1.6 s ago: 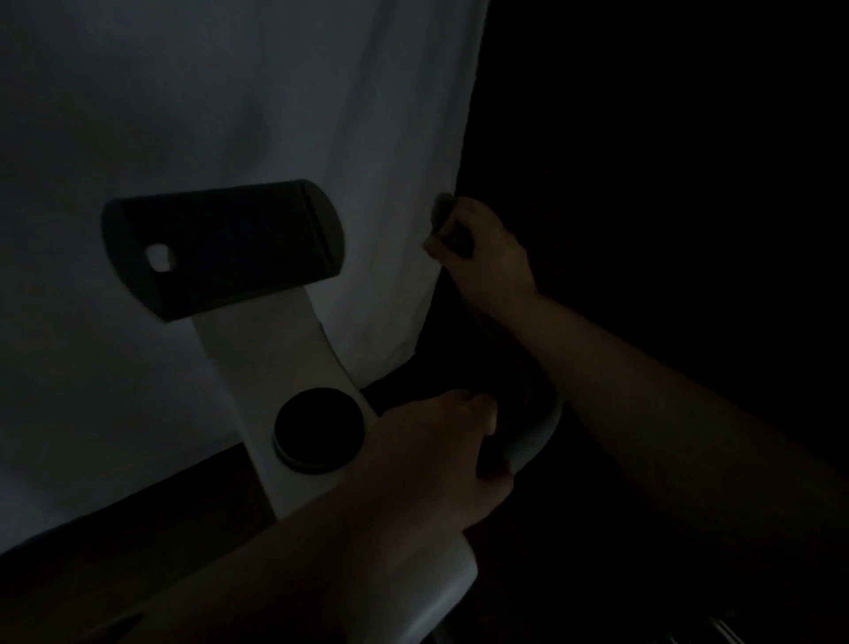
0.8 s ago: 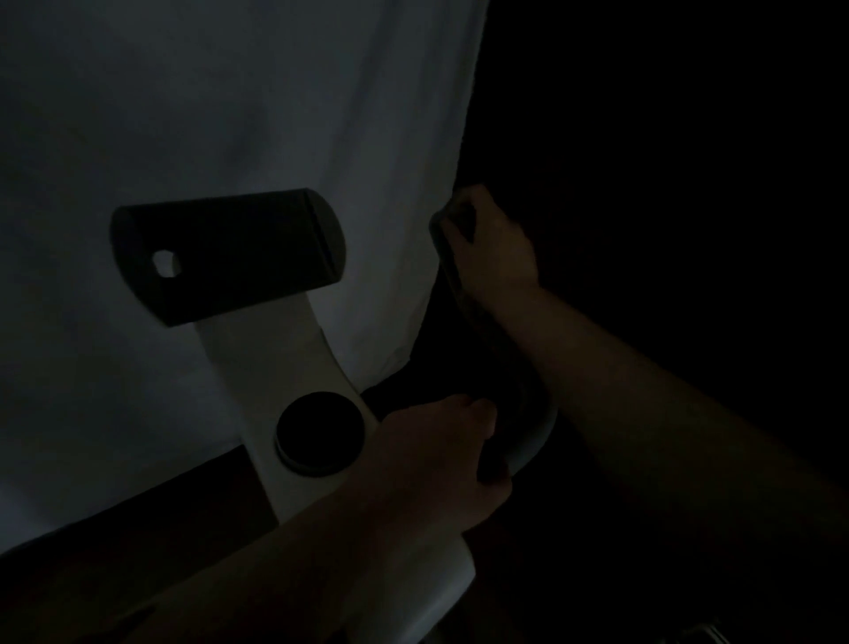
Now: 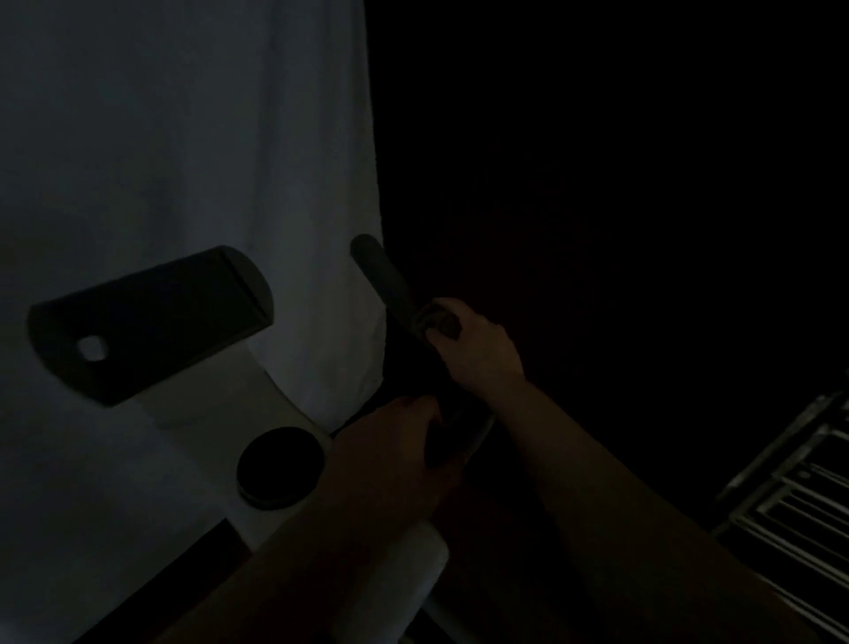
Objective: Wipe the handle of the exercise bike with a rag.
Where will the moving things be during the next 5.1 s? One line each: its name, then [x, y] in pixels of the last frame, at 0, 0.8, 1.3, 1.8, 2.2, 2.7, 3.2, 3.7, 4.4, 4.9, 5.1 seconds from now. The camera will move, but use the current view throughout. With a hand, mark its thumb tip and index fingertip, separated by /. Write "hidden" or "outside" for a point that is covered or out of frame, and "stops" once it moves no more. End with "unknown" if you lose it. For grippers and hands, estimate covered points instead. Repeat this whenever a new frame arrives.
small dark rag: [436, 320] [484, 353] [489, 377] [477, 360] [496, 369] [513, 382] [504, 400] [503, 401] [449, 411] [435, 449] [448, 429]
left hand: [475, 444]/[443, 437] [493, 446]/[446, 434] [475, 443]/[443, 438] [474, 443]/[450, 427] [467, 446]/[445, 431] [470, 447]/[446, 429] [468, 444]/[446, 429] [465, 441]/[446, 431] [386, 457]/[373, 483] [402, 459]/[395, 474] [399, 457]/[401, 471]
right hand: [431, 325]/[437, 295] [473, 349]/[485, 322] [478, 382]/[476, 363] [468, 366]/[463, 360] [490, 361]/[498, 352] [497, 381]/[506, 383] [489, 400]/[502, 384] [483, 402]/[498, 393] [427, 409]/[430, 402] [415, 450]/[411, 422] [444, 451]/[439, 413]

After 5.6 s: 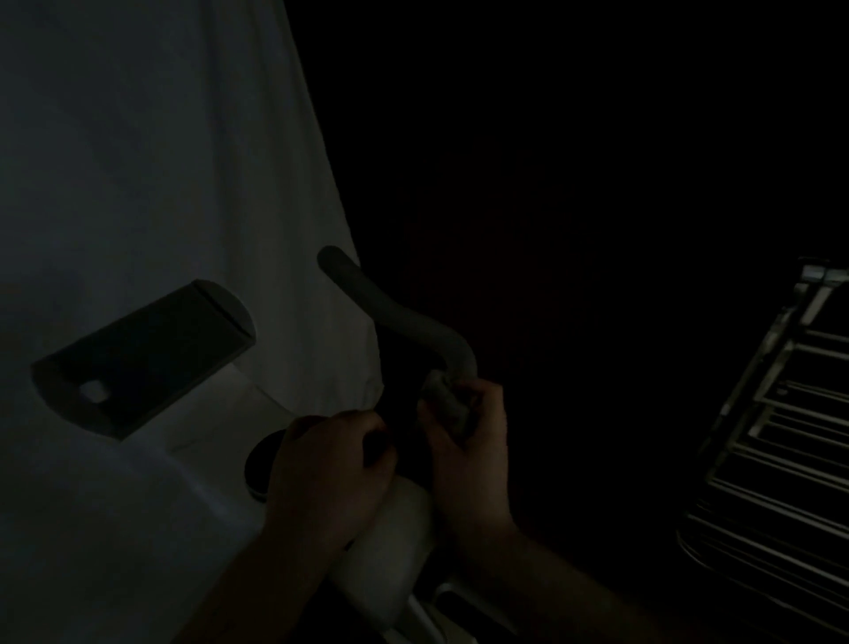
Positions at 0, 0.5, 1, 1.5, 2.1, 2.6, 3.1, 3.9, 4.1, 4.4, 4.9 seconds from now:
small dark rag: [448, 402] [489, 382] [473, 328] [462, 330] [467, 332] [466, 324] [468, 341] [470, 358] [482, 344] [470, 346] [387, 291]
left hand: [392, 430]/[395, 436] [437, 400]/[435, 389] [441, 389]/[433, 394] [442, 390]/[436, 394] [443, 388]/[436, 383] [442, 389]/[433, 387] [443, 386]/[433, 385] [437, 389]/[431, 400] [425, 384]/[430, 381] [426, 387]/[429, 381] [425, 383]/[422, 359]
right hand: [419, 405]/[447, 384] [476, 374]/[494, 373] [459, 329]/[462, 316] [446, 325]/[454, 319] [456, 334]/[458, 314] [455, 316]/[455, 312] [451, 350]/[453, 347] [457, 352]/[469, 329] [467, 339]/[472, 324] [454, 343]/[459, 321] [376, 296]/[380, 265]

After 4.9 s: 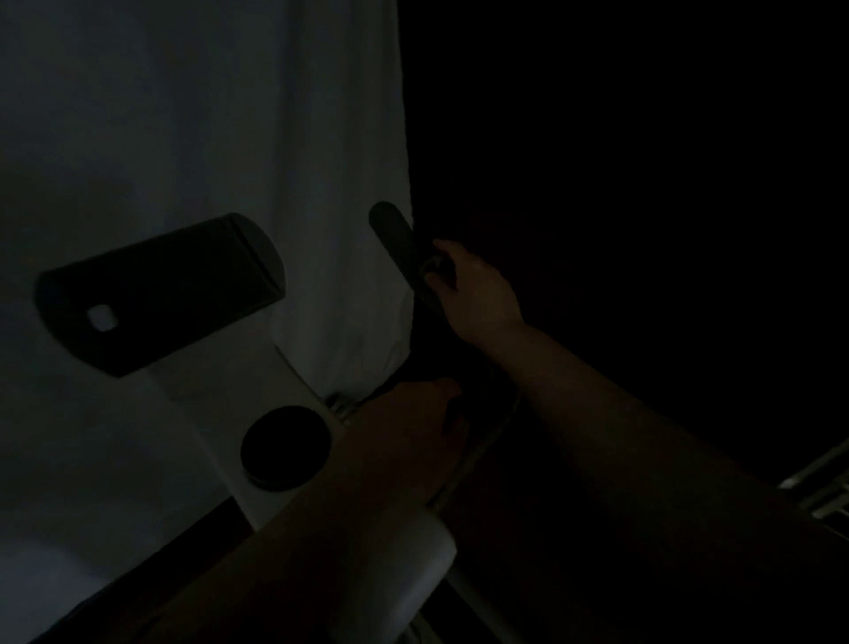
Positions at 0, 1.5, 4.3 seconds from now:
small dark rag: [439, 268] [483, 333] [407, 231]
left hand: [461, 388]/[463, 356] [467, 394]/[465, 383] [461, 391]/[458, 369]
right hand: [425, 272]/[437, 236] [470, 353]/[467, 343] [396, 219]/[407, 204]

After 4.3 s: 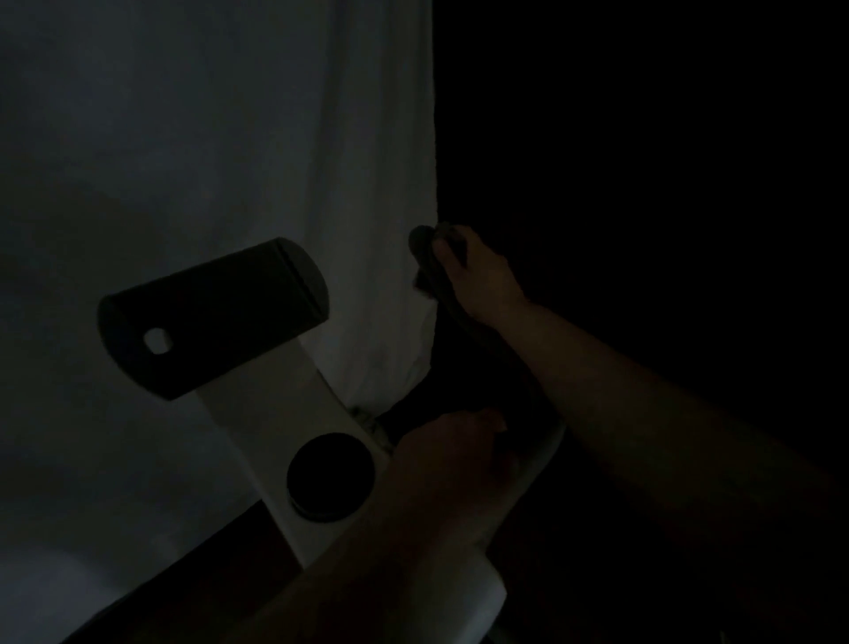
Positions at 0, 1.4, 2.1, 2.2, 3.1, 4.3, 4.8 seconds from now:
small dark rag: [446, 255] [555, 391] [569, 394] [553, 424] [490, 301] [528, 340] [535, 363]
left hand: [504, 422]/[498, 397] [510, 436]/[503, 441] [498, 433]/[504, 442] [506, 433]/[508, 449] [501, 419]/[502, 413] [512, 428]/[509, 428] [510, 430]/[501, 437]
right hand: [436, 244]/[446, 229] [536, 397]/[568, 360] [545, 388]/[570, 378] [525, 416]/[579, 395] [476, 303]/[483, 277] [503, 378]/[523, 332] [520, 381]/[543, 337]

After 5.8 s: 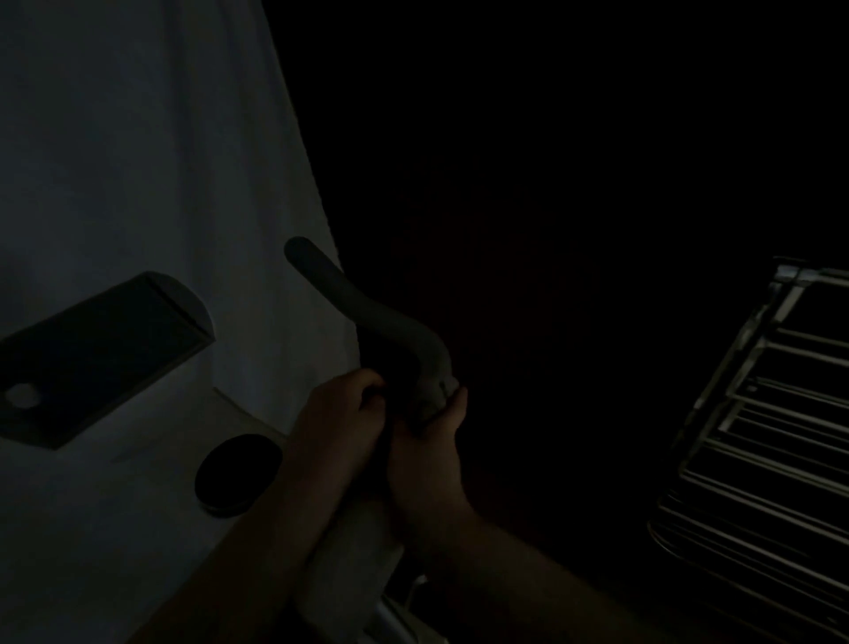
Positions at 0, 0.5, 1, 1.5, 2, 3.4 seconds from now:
small dark rag: [432, 397] [448, 363] [428, 347] [390, 308] [391, 327] [311, 259]
right hand: [390, 400]/[453, 375] [420, 365]/[449, 371] [405, 349]/[448, 328] [367, 310]/[386, 301] [377, 339]/[407, 299] [289, 261]/[310, 226]

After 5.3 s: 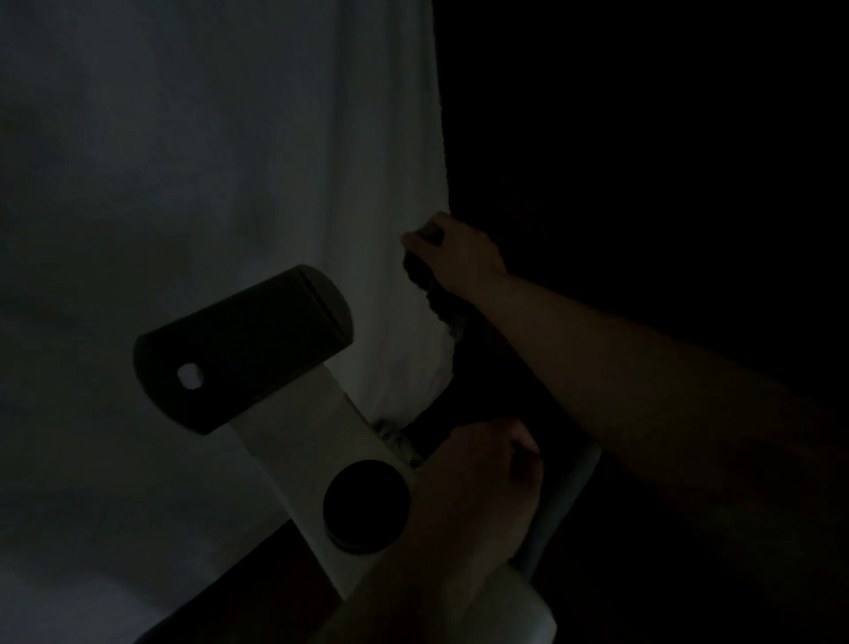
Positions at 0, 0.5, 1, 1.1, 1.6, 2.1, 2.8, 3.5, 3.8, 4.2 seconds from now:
small dark rag: [427, 266] [444, 272] [460, 299] [465, 305] [546, 353] [572, 380] [542, 497] [532, 452] [558, 468] [541, 522]
right hand: [405, 233]/[423, 243] [465, 231]/[461, 216] [432, 285]/[460, 249] [445, 299]/[467, 264] [525, 373]/[552, 337] [558, 395]/[580, 352] [519, 522]/[509, 457] [502, 473]/[505, 425] [508, 477]/[524, 445] [511, 525]/[491, 485]

